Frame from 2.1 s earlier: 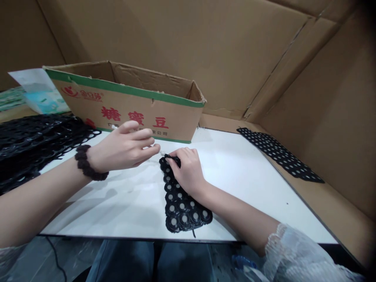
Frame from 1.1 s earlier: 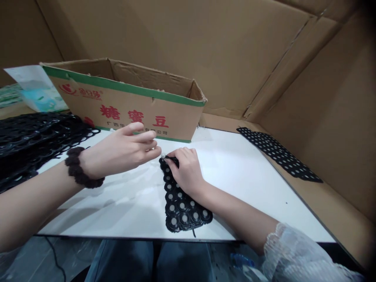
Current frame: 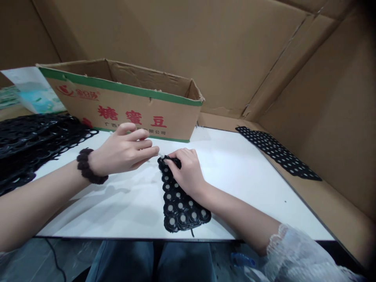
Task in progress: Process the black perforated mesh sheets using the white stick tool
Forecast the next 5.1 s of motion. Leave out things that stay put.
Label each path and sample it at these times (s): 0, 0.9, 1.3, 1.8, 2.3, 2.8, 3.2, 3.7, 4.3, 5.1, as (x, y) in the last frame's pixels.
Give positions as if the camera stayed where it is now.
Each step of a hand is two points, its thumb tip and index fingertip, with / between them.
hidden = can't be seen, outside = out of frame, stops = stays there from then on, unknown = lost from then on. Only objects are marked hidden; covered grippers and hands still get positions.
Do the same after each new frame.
black perforated mesh sheet: (180, 201) (180, 200) (177, 200) (177, 198) (177, 197) (172, 187) (168, 183) (168, 184) stops
white stick tool: (154, 151) (158, 153) (158, 147) (153, 140) (156, 137) (155, 136) (152, 133) (154, 138) (155, 142) (155, 143)
left hand: (151, 152)/(156, 155) (159, 153)/(160, 154) (160, 147)/(161, 148) (156, 140)/(158, 130) (157, 149)/(163, 153) (159, 150)/(160, 149) (160, 151)/(162, 146) (160, 151)/(162, 150) (160, 156)/(163, 153) (161, 158)/(166, 153)
right hand: (167, 159)/(169, 161) (170, 156)/(172, 159) (168, 154)/(171, 157) (165, 160)/(166, 154) (163, 163)/(169, 143) (173, 153)/(175, 149) (172, 155)/(174, 153) (171, 155)/(175, 157) (171, 158)/(167, 155) (167, 162)/(163, 158)

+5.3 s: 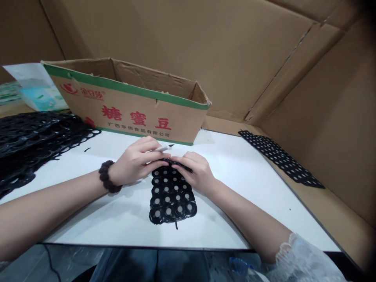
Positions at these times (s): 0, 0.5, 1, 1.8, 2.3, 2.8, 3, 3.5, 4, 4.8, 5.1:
white stick tool: (161, 149) (158, 138) (162, 143) (163, 143) (161, 139) (164, 150) (165, 151) (167, 150) (169, 154) (181, 168) (186, 173)
left hand: (166, 162)/(172, 158) (167, 163)/(168, 149) (166, 158)/(160, 161) (167, 160)/(165, 158) (167, 162)/(167, 155) (167, 165)/(167, 164) (166, 166)/(164, 164) (167, 174)/(166, 164) (167, 172)/(173, 164) (175, 175)/(164, 173) (175, 171)/(174, 166)
right hand: (173, 166)/(168, 162) (173, 161)/(174, 154) (175, 164)/(180, 143) (173, 164)/(168, 159) (174, 162)/(174, 164) (172, 169)/(169, 158) (173, 168)/(167, 163) (170, 173)/(166, 165) (170, 167)/(166, 161) (190, 168)/(176, 164) (191, 165)/(182, 168)

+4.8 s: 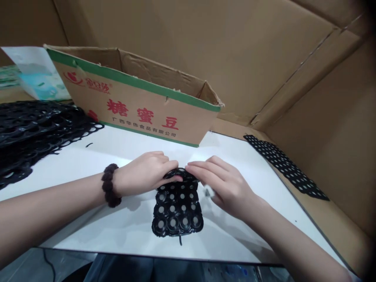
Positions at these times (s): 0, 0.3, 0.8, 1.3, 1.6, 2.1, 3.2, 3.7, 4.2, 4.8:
black perforated mesh sheet: (177, 202) (177, 200) (179, 194) (179, 196) (176, 195) (177, 196) (178, 198) (178, 200) stops
white stick tool: (189, 171) (193, 176) (234, 142) (260, 155) (219, 154) (222, 166) (217, 177) (278, 119) (239, 165) (240, 170)
left hand: (184, 179)/(170, 175) (183, 175)/(180, 168) (178, 164)/(182, 162) (178, 169)/(185, 162) (176, 165)/(181, 159) (175, 167)/(181, 162) (179, 173)/(186, 166) (174, 171)/(184, 165) (177, 175)/(186, 175) (178, 176)/(183, 179)
right hand: (202, 173)/(186, 168) (200, 169)/(189, 171) (233, 142)/(227, 152) (252, 128)/(280, 90) (218, 149)/(211, 155) (204, 165)/(203, 168) (213, 165)/(204, 181) (256, 149)/(237, 139) (211, 166)/(212, 169) (209, 171)/(209, 175)

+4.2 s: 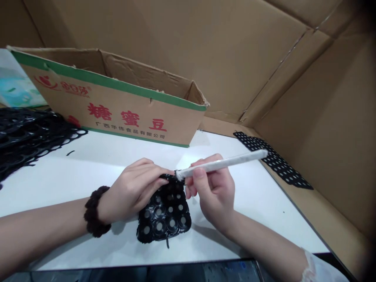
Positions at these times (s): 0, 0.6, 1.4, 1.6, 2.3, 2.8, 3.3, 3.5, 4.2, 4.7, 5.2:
white stick tool: (221, 164) (223, 169) (221, 172) (222, 164) (223, 171) (223, 170) (219, 169) (216, 168) (220, 167) stops
left hand: (163, 178)/(173, 177) (165, 179)/(170, 182) (165, 179)/(168, 184) (166, 177)/(168, 183) (167, 176)/(162, 186) (168, 175)/(164, 186) (167, 176)/(159, 187) (167, 177)/(162, 186) (167, 176)/(166, 184) stops
right hand: (195, 168)/(196, 171) (194, 172)/(194, 176) (186, 174)/(187, 179) (191, 169)/(192, 174) (190, 173)/(191, 177) (192, 172)/(192, 175) (187, 173)/(189, 178) (186, 173)/(188, 178) (195, 169)/(197, 174) (191, 170)/(193, 174) (191, 171)/(192, 175)

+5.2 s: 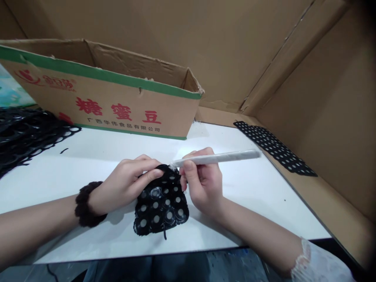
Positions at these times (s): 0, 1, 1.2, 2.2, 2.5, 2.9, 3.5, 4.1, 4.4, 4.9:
white stick tool: (215, 159) (217, 159) (212, 161) (228, 158) (221, 162) (220, 164) (216, 167) (229, 160) (220, 159) (217, 163)
left hand: (160, 171)/(160, 178) (160, 169)/(162, 175) (159, 170)/(163, 175) (157, 169)/(164, 170) (161, 179)/(164, 172) (161, 179)/(167, 175) (159, 177)/(166, 175) (158, 174)/(162, 170) (154, 174)/(160, 167) (164, 176)/(168, 170)
right hand: (184, 163)/(186, 167) (186, 163)/(188, 168) (185, 165)/(186, 170) (197, 158)/(198, 166) (191, 165)/(191, 171) (189, 170)/(190, 174) (183, 172)/(183, 178) (197, 163)/(197, 167) (191, 164)/(190, 167) (189, 167)/(188, 171)

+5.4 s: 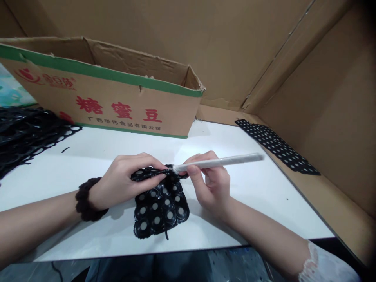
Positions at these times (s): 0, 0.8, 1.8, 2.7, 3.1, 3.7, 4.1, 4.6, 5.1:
black perforated mesh sheet: (162, 201) (160, 202) (158, 204) (151, 196) (150, 199) (147, 197) stops
white stick tool: (218, 162) (222, 163) (209, 167) (224, 161) (220, 164) (220, 171) (217, 166) (205, 168) (199, 164)
left hand: (163, 176)/(165, 172) (163, 176)/(162, 172) (161, 176)/(165, 172) (161, 170)/(158, 161) (159, 171)/(168, 164) (162, 172)/(165, 165) (164, 173)/(167, 163) (160, 173)/(167, 167) (163, 172)/(164, 165)
right hand: (188, 169)/(185, 171) (190, 168)/(189, 171) (180, 171)/(181, 177) (195, 164)/(191, 167) (189, 167)/(187, 170) (187, 169)/(185, 172) (186, 166)/(184, 169) (179, 171)/(176, 175) (179, 164)/(179, 170)

